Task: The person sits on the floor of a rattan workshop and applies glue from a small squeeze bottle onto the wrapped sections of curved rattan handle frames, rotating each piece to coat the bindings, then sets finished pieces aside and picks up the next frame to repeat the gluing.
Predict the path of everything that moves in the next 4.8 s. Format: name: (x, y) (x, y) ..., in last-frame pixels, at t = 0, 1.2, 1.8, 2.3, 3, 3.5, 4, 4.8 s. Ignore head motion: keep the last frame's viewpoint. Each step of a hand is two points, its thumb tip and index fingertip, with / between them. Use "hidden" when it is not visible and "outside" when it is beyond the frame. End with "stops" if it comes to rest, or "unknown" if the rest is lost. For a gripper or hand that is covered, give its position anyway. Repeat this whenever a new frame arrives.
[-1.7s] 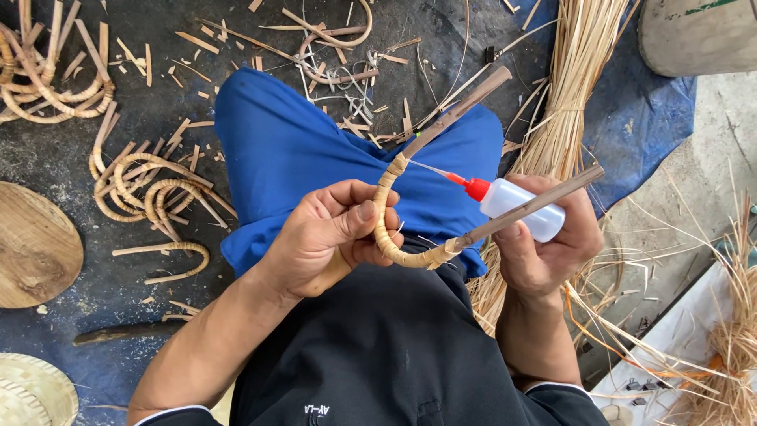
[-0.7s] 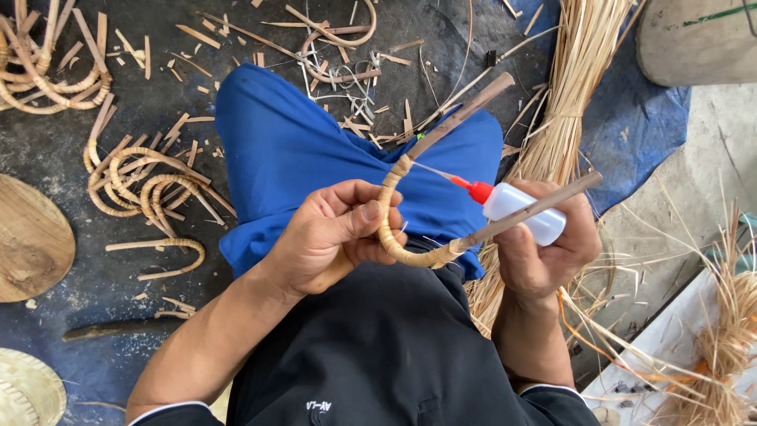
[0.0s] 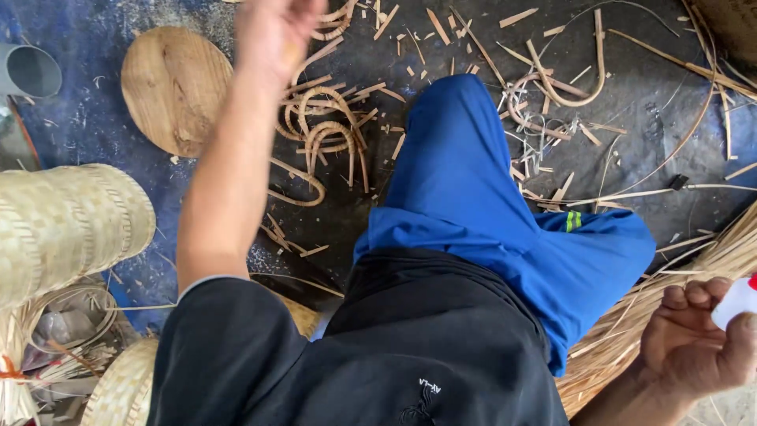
small glue squeeze bottle with red cap: (738, 302) outside outside (737, 370) (726, 365) (720, 366) outside (740, 371)
U-shaped wrapped rattan handle: hidden (376, 83) (558, 204) (565, 218) (561, 216) (559, 215) (553, 217) (555, 220)
left hand: outside (375, 68)/(371, 58) (564, 176)/(564, 167) (571, 191)/(567, 182) (565, 191)/(560, 181) (565, 190)/(558, 182) (558, 193)/(553, 183) (555, 199)/(551, 188)
right hand: (744, 324)/(716, 304) outside/(751, 322) outside (724, 376)/(741, 339) (703, 366)/(731, 337) (687, 360)/(728, 337) outside (730, 379)/(740, 345)

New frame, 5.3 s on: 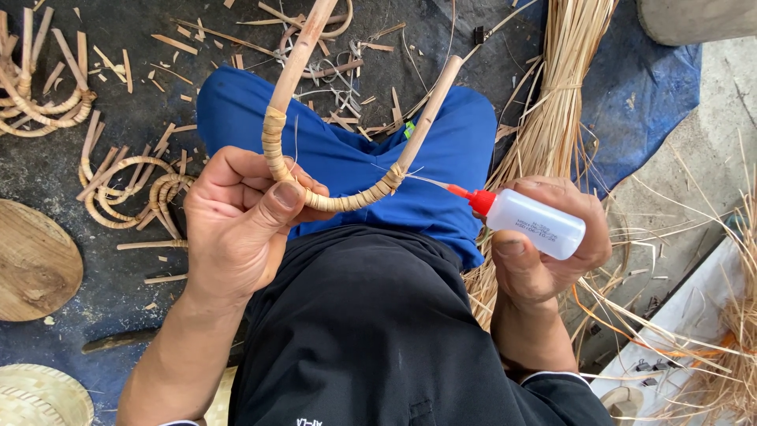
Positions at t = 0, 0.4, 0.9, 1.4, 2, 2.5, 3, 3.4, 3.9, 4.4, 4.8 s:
small glue squeeze bottle with red cap: (530, 221) (532, 224) (638, 206) (541, 188) (505, 198) (503, 198) (542, 143) (552, 113) (558, 116) (529, 125) (543, 180)
U-shaped wrapped rattan handle: (307, 199) (308, 200) (328, 212) (362, 240) (369, 247) (369, 243) (344, 210) hidden hidden hidden hidden
U-shaped wrapped rattan handle: (121, 163) (121, 163) (121, 163) (121, 163) (121, 163) (121, 163) (121, 163) (121, 163) (134, 179) (63, 173) (235, 115)
left hand: (287, 185)/(281, 173) (287, 188)/(281, 175) (306, 190)/(317, 180) (343, 205)/(365, 200) (351, 209)/(370, 205) (351, 208)/(370, 205) (310, 187)/(334, 184) (6, 128)/(16, 124) (167, 173)/(171, 167) (88, 196)/(73, 187) (259, 163)/(261, 150)
right hand: (509, 238)/(531, 193) (511, 241)/(538, 198) (674, 245)/(624, 189) (553, 203)/(532, 167) (491, 214)/(513, 173) (488, 214)/(519, 172) (554, 158)/(526, 143) (577, 142)/(536, 142) (580, 144)/(539, 139) (553, 137)/(509, 138) (566, 202)/(530, 169)

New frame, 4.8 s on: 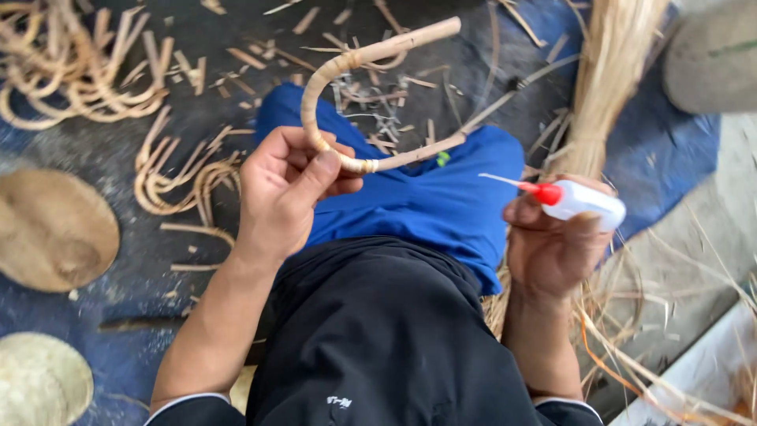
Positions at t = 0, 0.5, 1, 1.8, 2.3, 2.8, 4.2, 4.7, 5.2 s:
small glue squeeze bottle with red cap: (580, 204) (576, 215) (575, 196) (557, 244) (548, 248) (546, 248) (560, 244) (564, 242) (569, 237)
U-shaped wrapped rattan handle: (309, 112) (364, 138) (360, 165) (349, 180) (345, 181) (344, 180) (346, 185) (348, 183) (390, 210)
left hand: (330, 154)/(330, 144) (361, 156)/(374, 152) (353, 169)/(385, 170) (359, 185)/(373, 174) (358, 184)/(369, 174) (356, 185)/(368, 173) (358, 190)/(369, 175) (360, 189)/(370, 173) (404, 222)/(400, 195)
right hand: (602, 224)/(567, 193) (592, 236)/(562, 196) (593, 214)/(559, 182) (545, 262)/(552, 220) (529, 258)/(551, 219) (525, 258)/(546, 223) (550, 258)/(558, 219) (556, 258)/(566, 214) (566, 262)/(566, 208)

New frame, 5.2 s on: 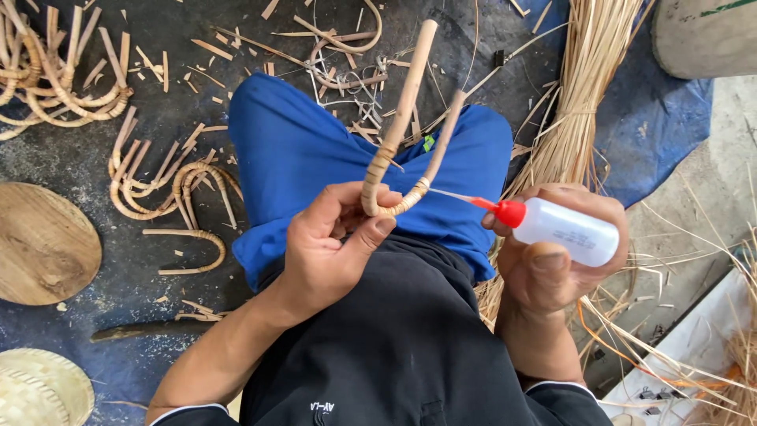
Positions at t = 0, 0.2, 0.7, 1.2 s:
small glue squeeze bottle with red cap: (561, 230) (562, 234) (558, 224) (631, 232)
left hand: (387, 220)/(382, 191) (384, 209)/(377, 186) (366, 203)/(381, 179) (372, 202)/(383, 180)
right hand: (557, 260)/(558, 197) (556, 262)/(560, 201) (551, 242)/(556, 196) (653, 260)/(626, 208)

